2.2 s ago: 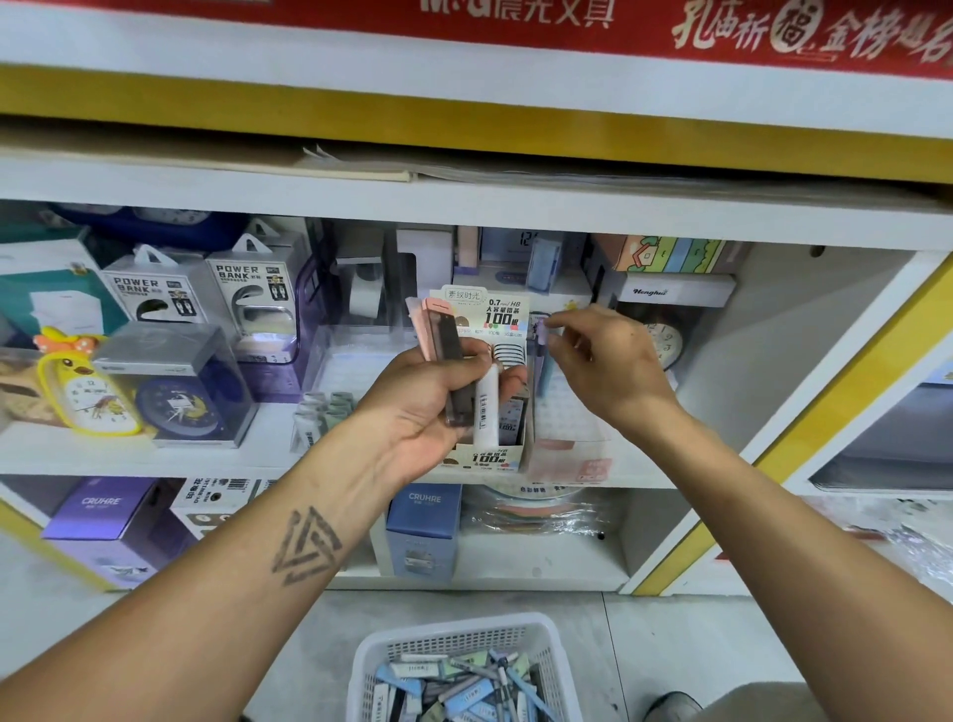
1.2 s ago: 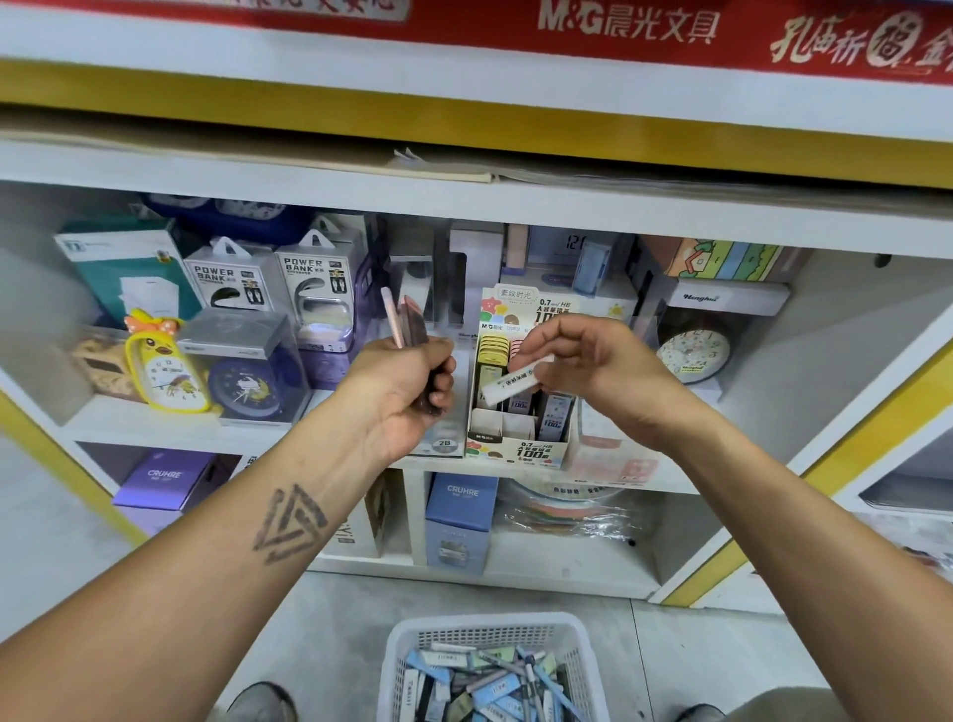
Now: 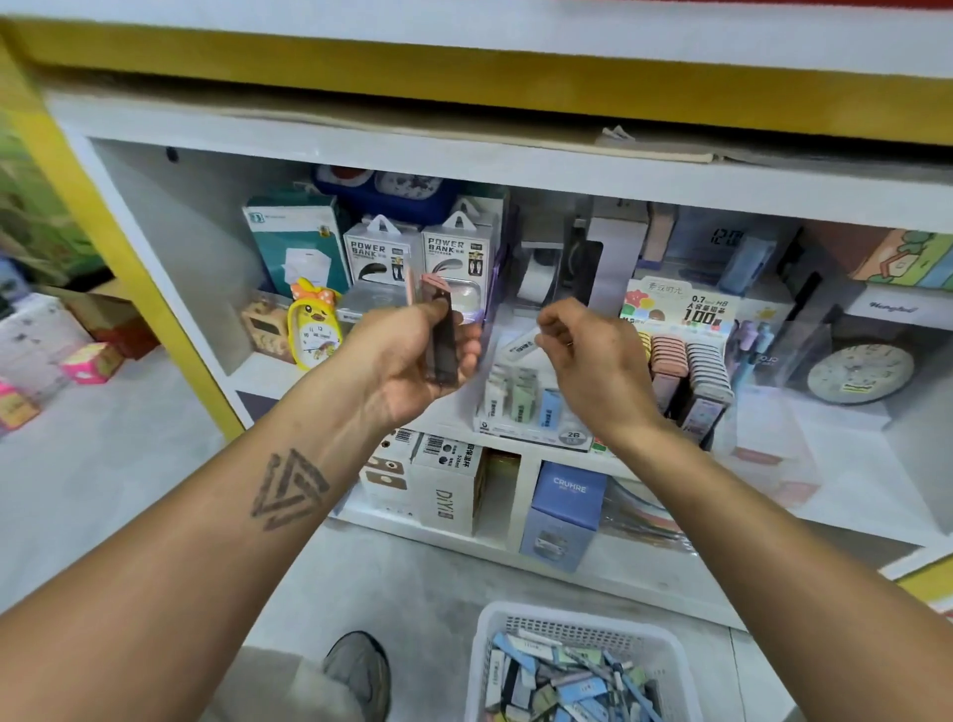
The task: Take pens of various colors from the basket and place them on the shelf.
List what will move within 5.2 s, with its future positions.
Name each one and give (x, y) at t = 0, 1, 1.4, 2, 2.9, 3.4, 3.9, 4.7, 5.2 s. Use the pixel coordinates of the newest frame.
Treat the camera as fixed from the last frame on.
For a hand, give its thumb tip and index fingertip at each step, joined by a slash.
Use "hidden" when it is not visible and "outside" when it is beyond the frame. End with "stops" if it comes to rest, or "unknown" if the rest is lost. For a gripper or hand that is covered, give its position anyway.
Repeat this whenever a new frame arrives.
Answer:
pink-capped pencil lead case: (439, 330) (473, 346) (602, 375) (686, 373) hidden hidden hidden hidden hidden
green eraser: hidden (456, 305) (516, 334) (602, 377) (630, 374) (570, 363) (573, 360) (530, 369) hidden
pink eraser: (411, 286) (446, 300) (554, 314) (574, 310) (594, 316) (520, 301) (477, 297) (470, 340) (492, 347)
left hand: (444, 307)/(473, 321) (488, 320)/(507, 335) (613, 332)/(624, 367) (618, 336)/(641, 360) (636, 365)/(658, 374) (545, 352)/(565, 339) (498, 333)/(517, 342) (480, 326)/(462, 361) (470, 363)/(496, 360)
right hand: (541, 334)/(543, 323) (523, 338)/(507, 326) (640, 323)/(635, 321) (701, 350)/(699, 353) (655, 334)/(645, 333) (587, 385)/(591, 364) (568, 367)/(560, 327) (549, 357)/(535, 351) (519, 355)/(502, 314)

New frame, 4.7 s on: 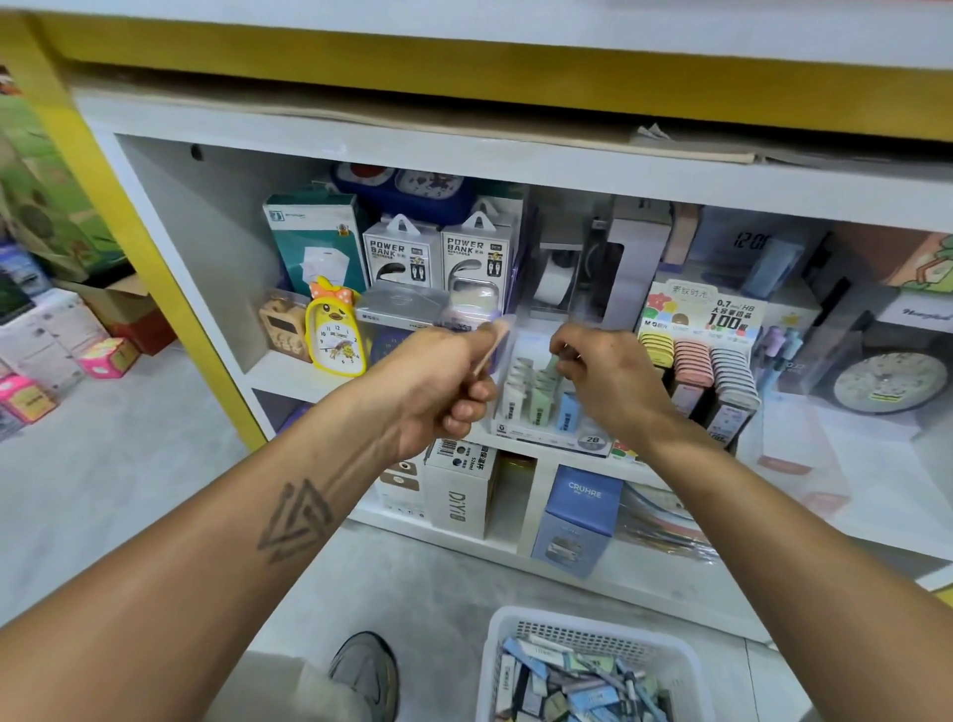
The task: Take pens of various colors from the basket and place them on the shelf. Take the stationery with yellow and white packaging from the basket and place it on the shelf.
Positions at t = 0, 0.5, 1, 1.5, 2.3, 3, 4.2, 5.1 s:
pink eraser: (491, 342) (512, 349) (579, 368) (616, 390) (599, 425) stops
bunch of yellow-capped lead cases: hidden hidden hidden hidden hidden hidden outside (578, 691)
left hand: (504, 328)/(485, 363) (492, 366)/(519, 363) (555, 368)/(573, 378) (567, 400)/(580, 384) (536, 431)/(574, 390) (568, 711)/(560, 693) outside/(528, 659) outside/(576, 646)
right hand: (569, 360)/(555, 354) (542, 358)/(525, 316) (609, 343)/(606, 345) (646, 380)/(636, 357) (625, 405)/(601, 397) outside/(641, 720) outside outside

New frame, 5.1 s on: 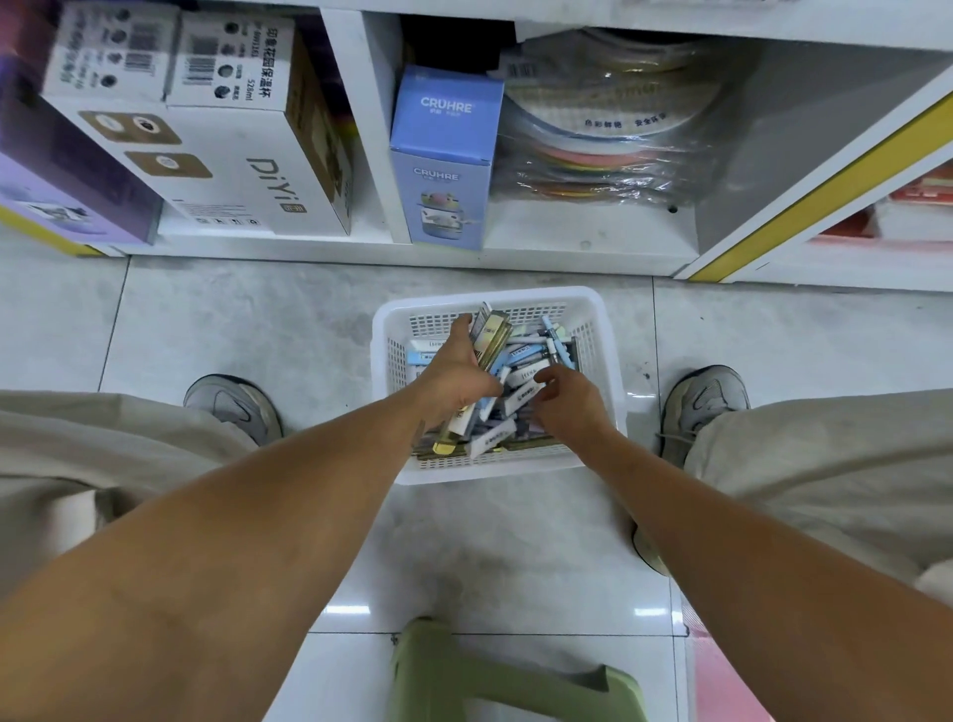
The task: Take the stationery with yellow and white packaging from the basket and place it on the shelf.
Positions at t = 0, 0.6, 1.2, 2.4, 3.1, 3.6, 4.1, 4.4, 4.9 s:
white eraser: hidden (515, 361) (541, 302) outside outside outside outside outside outside
blue eraser: (499, 365) (499, 341) (518, 300) outside outside outside outside outside outside
purple pen: hidden (500, 408) (518, 359) outside outside outside outside outside outside
yellow-capped pencil lead case: hidden (488, 416) (505, 379) outside outside outside outside outside outside
bunch of yellow-capped lead cases: (479, 357) (481, 328) (478, 286) outside outside outside outside outside outside
left hand: (499, 393)/(475, 319) (514, 351)/(502, 317) (544, 322)/(527, 289) outside outside outside outside outside outside
right hand: (548, 400)/(536, 382) (515, 412)/(506, 390) (526, 387)/(519, 379) outside outside outside outside outside outside

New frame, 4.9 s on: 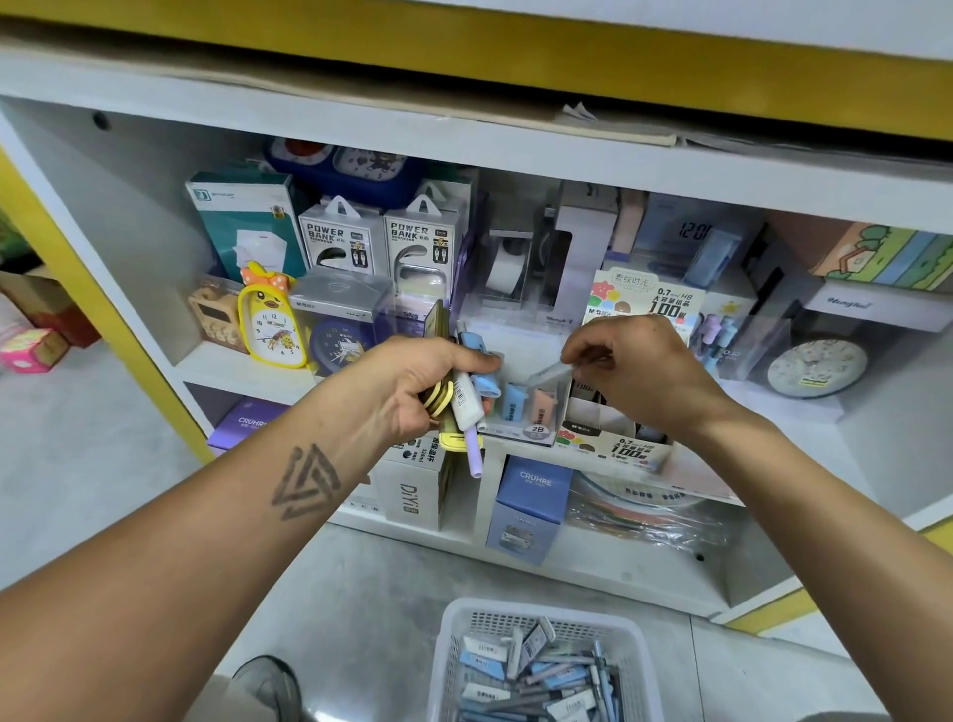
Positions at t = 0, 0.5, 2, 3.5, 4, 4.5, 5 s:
blue eraser: (481, 368) (483, 369) (565, 325) (515, 392) hidden hidden hidden
grey pen: hidden hidden (494, 330) (465, 336) (561, 371) (728, 343) (768, 337)
purple pen: (472, 441) (473, 440) (484, 434) (458, 438) (534, 459) (616, 421) (659, 417)
yellow-capped pencil lead case: (457, 435) (459, 434) (487, 425) (464, 430) (543, 445) (607, 435) (661, 433)
white eraser: (466, 402) (468, 403) (488, 392) (463, 396) (538, 428) (607, 416) (649, 422)
bunch of yellow-capped lead cases: (438, 365) (440, 364) (461, 362) (433, 351) (527, 369) (583, 374) (628, 368)
left hand: (503, 373)/(493, 375) (503, 374)/(494, 375) (513, 374)/(513, 365) (485, 378)/(484, 372) (582, 405)/(583, 385) (624, 398)/(643, 388) (667, 401)/(691, 391)
right hand: (581, 365)/(564, 357) (576, 359)/(565, 352) (586, 352)/(582, 326) (523, 367)/(504, 357) (553, 338)/(561, 366) (739, 300)/(758, 277) (794, 323)/(794, 318)

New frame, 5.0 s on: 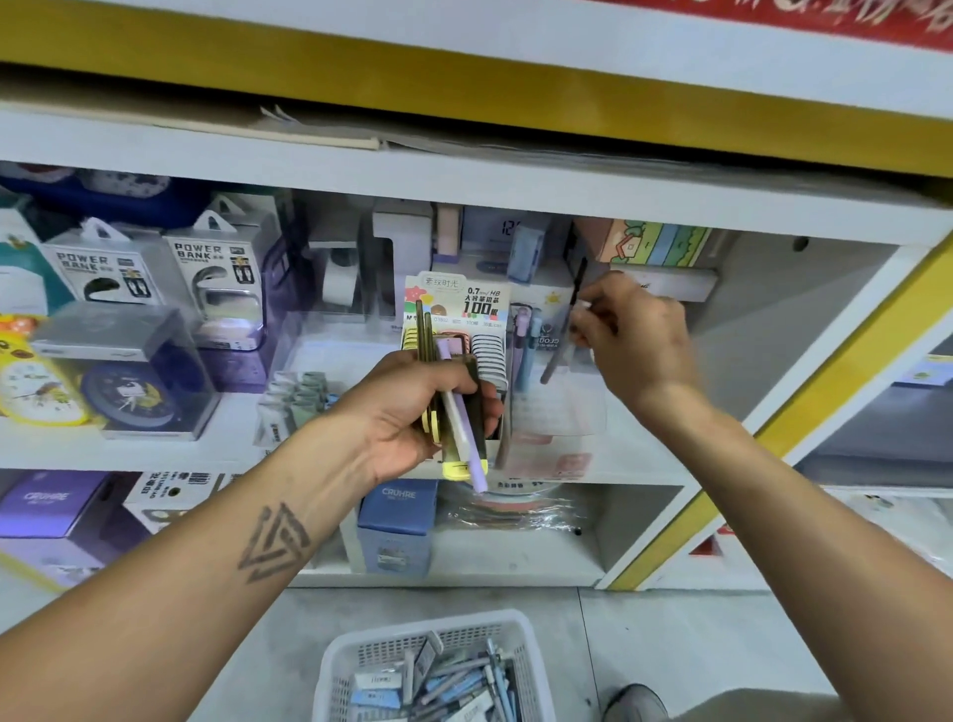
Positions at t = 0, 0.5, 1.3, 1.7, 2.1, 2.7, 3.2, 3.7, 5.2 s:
grey pen: (563, 323) (550, 348) hidden hidden hidden hidden hidden hidden hidden
purple pen: (463, 417) (458, 423) (450, 420) (432, 420) (446, 395) (555, 301) (536, 331) (519, 338) hidden
yellow-capped pencil lead case: (466, 432) (458, 438) (462, 427) (447, 422) (425, 418) (440, 411) (455, 419) (449, 426) (421, 338)
white eraser: (454, 423) (448, 427) (440, 426) (416, 405) (395, 415) (409, 418) (426, 427) (418, 432) (320, 403)
pink-capped pencil lead case: hidden hidden hidden hidden hidden hidden (425, 348) (419, 352) (293, 373)
bunch of yellow-capped lead cases: (427, 372) (422, 374) (415, 369) (389, 375) (371, 365) (384, 366) (397, 369) (394, 378) (263, 375)
left hand: (471, 399)/(487, 386) (467, 403)/(488, 390) (459, 398)/(478, 377) (433, 380)/(447, 371) (422, 385)/(443, 370) (437, 387)/(459, 376) (451, 394)/(470, 379) (446, 401)/(468, 385) (326, 377)/(325, 366)
right hand: (580, 308)/(581, 303) (574, 320)/(566, 326) (453, 330)/(479, 350) (409, 390)/(430, 359) (417, 389)/(414, 360) (556, 303)/(557, 285) (548, 328)/(531, 301) (541, 328)/(519, 302) (432, 319)/(436, 315)

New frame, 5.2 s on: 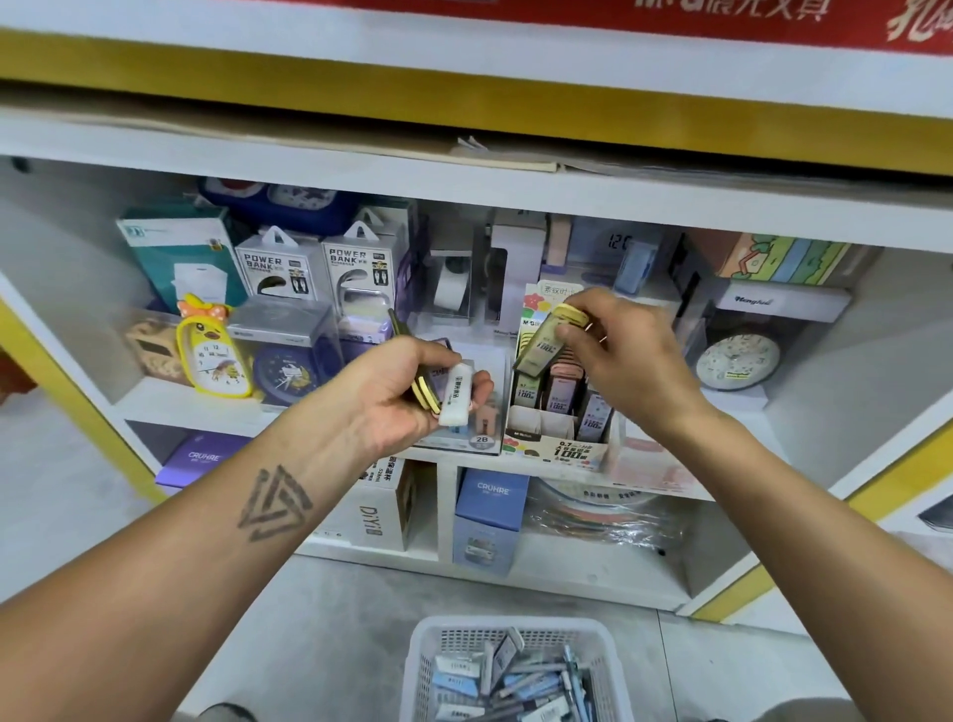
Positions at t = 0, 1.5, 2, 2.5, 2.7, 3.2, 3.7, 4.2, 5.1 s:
white eraser: (457, 393) (515, 350) (478, 359) (491, 390) hidden hidden hidden hidden hidden
pink-capped pencil lead case: (436, 365) (410, 360) (367, 352) (397, 378) (418, 376) (534, 327) (581, 375) (563, 393) hidden
yellow-capped pencil lead case: hidden hidden hidden hidden hidden hidden (501, 380) (521, 374) (543, 356)
bunch of yellow-capped lead cases: (412, 365) (383, 351) (336, 349) (359, 371) (373, 372) (440, 367) (487, 376) (488, 370) (450, 360)
left hand: (464, 371)/(462, 360) (425, 362)/(441, 356) (383, 343)/(394, 347) (395, 376)/(413, 384) (414, 382)/(436, 379) (482, 365)/(494, 367) (511, 355)/(530, 366) (519, 370)/(537, 372) (473, 322)/(487, 356)
right hand: (560, 324)/(563, 321) (536, 323)/(542, 314) (494, 340)/(488, 337) (495, 380)/(483, 382) (475, 352)/(465, 358) (542, 322)/(532, 323) (585, 350)/(570, 325) (567, 375)/(567, 372) (554, 343)/(554, 316)

